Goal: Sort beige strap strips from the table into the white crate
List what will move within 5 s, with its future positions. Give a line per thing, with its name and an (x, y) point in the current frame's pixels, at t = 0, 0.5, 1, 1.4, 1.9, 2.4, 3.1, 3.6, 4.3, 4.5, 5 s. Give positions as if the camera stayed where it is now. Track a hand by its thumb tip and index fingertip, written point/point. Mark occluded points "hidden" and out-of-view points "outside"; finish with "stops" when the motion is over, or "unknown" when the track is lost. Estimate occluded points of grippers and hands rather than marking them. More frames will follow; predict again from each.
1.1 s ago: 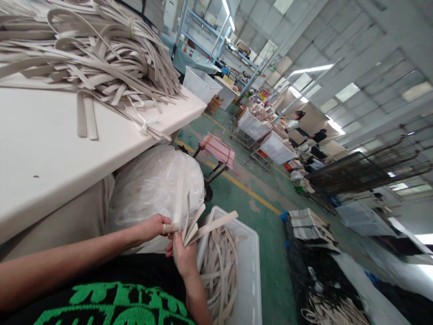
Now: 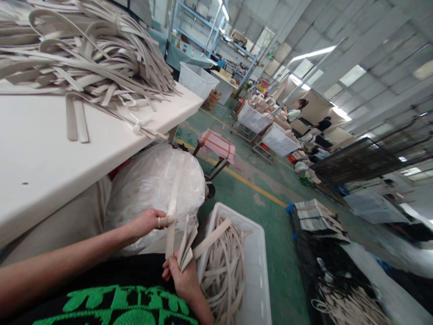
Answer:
bunch of beige straps: (187, 248) (185, 218) (195, 238) (204, 255) (196, 214) (220, 214) (217, 209) (328, 277) (272, 273) (235, 238) (206, 203)
beige strap: (172, 217) (174, 216) (179, 220) (155, 226) (173, 226) (170, 227) (178, 231) (207, 264) (250, 318) hidden hidden
left hand: (175, 224)/(168, 232) (177, 231)/(169, 239) (180, 191)/(186, 203) (164, 163)/(169, 162) (184, 221)/(174, 236) (180, 226)/(170, 239) (174, 242)/(167, 251) (166, 235)/(163, 237) (165, 212)/(158, 215) (169, 211)/(159, 217) (141, 198)/(153, 198)
right hand: (170, 252)/(163, 265) (178, 218)/(176, 210) unknown

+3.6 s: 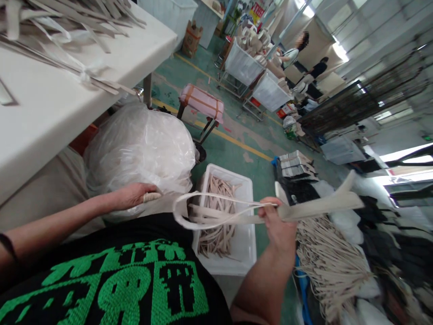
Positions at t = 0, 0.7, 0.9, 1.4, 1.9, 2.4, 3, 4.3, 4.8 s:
bunch of beige straps: (308, 208) (259, 212) (227, 191) (196, 164) (176, 159) (182, 161) (180, 170) (156, 188) (172, 181)
beige strap: (203, 215) (241, 243) hidden hidden hidden hidden hidden hidden hidden
left hand: (161, 199)/(158, 201) (155, 179)/(148, 182) (157, 177)/(149, 184) (122, 168)/(138, 167) (145, 164)/(160, 168) (140, 172)/(133, 182) (153, 181)/(146, 186) (144, 165)/(146, 169) (144, 165)/(149, 173)
right hand: (262, 201)/(260, 205) (248, 207)/(243, 208) (214, 198)/(203, 201) (177, 171)/(174, 177) (162, 172)/(152, 181) (160, 173)/(157, 177) (160, 179)/(158, 189) (144, 202)/(140, 221) (151, 189)/(147, 200)

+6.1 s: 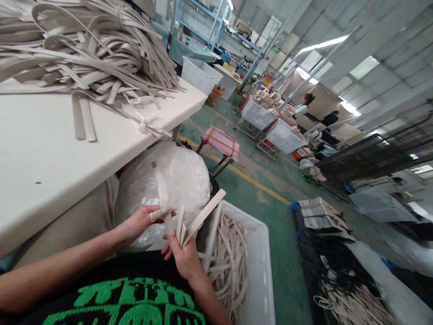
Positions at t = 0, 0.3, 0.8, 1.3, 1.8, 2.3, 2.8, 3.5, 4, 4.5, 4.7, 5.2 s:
bunch of beige straps: (187, 227) (187, 227) (195, 239) (193, 246) (192, 244) (194, 222) (202, 224) (204, 228) (202, 228) (225, 251) (239, 271) outside
beige strap: (164, 200) (164, 198) (168, 204) (170, 214) (171, 212) (167, 219) (161, 210) (166, 239) (182, 234) (184, 260) (196, 270) (222, 286)
left hand: (171, 214)/(171, 223) (173, 224)/(170, 241) (178, 221)/(178, 230) (185, 242)/(182, 257) (185, 242)/(180, 261) (177, 239)/(171, 247) (173, 216)/(172, 235) (182, 214)/(181, 219) (181, 251)/(177, 245) (180, 273)/(175, 267) (187, 278)/(180, 276) (188, 266)/(187, 255)
right hand: (170, 232)/(162, 243) (171, 234)/(162, 247) (177, 240)/(169, 252) (181, 250)/(176, 270) (180, 245)/(173, 264) (175, 229)/(171, 221) (179, 234)/(173, 236) (184, 236)/(179, 246) (185, 233)/(185, 245) (203, 253)/(200, 266) (213, 267)/(208, 281) (290, 319)/(283, 324)

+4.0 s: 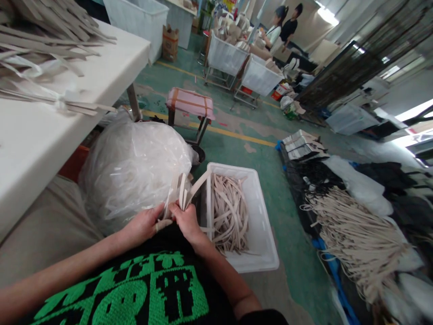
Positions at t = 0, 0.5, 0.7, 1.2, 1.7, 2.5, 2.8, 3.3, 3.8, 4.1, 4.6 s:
bunch of beige straps: (186, 194) (212, 205) (228, 216) (329, 244) (259, 210) (211, 196) (197, 198) (158, 191) (159, 183) (164, 199) (153, 200)
beige strap: (168, 206) (176, 226) (190, 229) (214, 233) (236, 232) hidden hidden hidden hidden hidden hidden
left hand: (171, 220)/(167, 216) (176, 237)/(172, 234) (183, 238)/(179, 238) (181, 229)/(181, 221) (142, 205)/(140, 198) (166, 193)/(164, 184) (161, 186)/(160, 190) (130, 226)/(135, 231) (151, 212)/(148, 216) (138, 180)/(134, 183) (145, 180)/(147, 180)
right hand: (169, 204)/(173, 214) (190, 215)/(191, 225) (204, 221)/(202, 233) (273, 234)/(269, 239) (263, 209)/(261, 207) (200, 203)/(192, 206) (185, 206)/(175, 212) (141, 208)/(151, 217) (144, 195)/(150, 205) (147, 211)/(152, 228) (140, 213)/(146, 231)

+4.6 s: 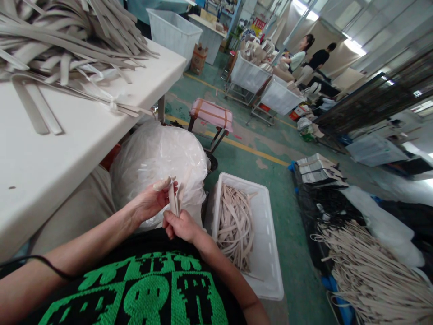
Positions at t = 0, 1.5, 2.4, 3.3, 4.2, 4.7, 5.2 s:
bunch of beige straps: (175, 200) (204, 210) (196, 198) (196, 204) (210, 223) (219, 243) (240, 259)
beige strap: hidden (174, 195) (163, 181) (166, 182) (194, 203) (199, 215) (218, 219)
left hand: (170, 180)/(173, 180) (181, 197)/(180, 203) (170, 200)/(178, 198) (174, 191)/(177, 195) (198, 192)/(201, 200) (204, 223)/(204, 234) (233, 247)/(226, 273)
right hand: (161, 210)/(163, 228) (186, 217)/(181, 231) (173, 206)/(168, 219) (175, 214)/(172, 225) (192, 223)/(186, 240) (198, 243)/(195, 258) (222, 255)/(210, 265)

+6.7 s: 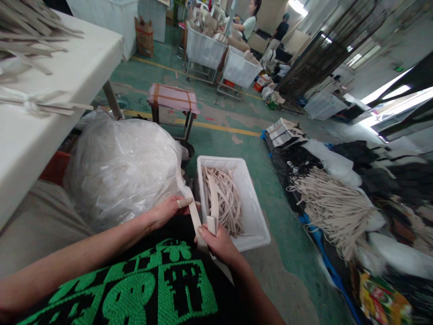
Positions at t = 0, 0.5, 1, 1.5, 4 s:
bunch of beige straps: (213, 217) (219, 187) (190, 195) (195, 184) (262, 166)
beige strap: (190, 202) (177, 195) (174, 193) (176, 193) (190, 200)
left hand: (196, 201)/(196, 210) (181, 188)/(181, 197) (176, 186)/(181, 193) (179, 191)/(182, 202) unknown
right hand: (195, 226)/(194, 241) (200, 188)/(194, 190) (174, 206)/(176, 220) (178, 189)/(176, 183) (230, 167)/(231, 173)

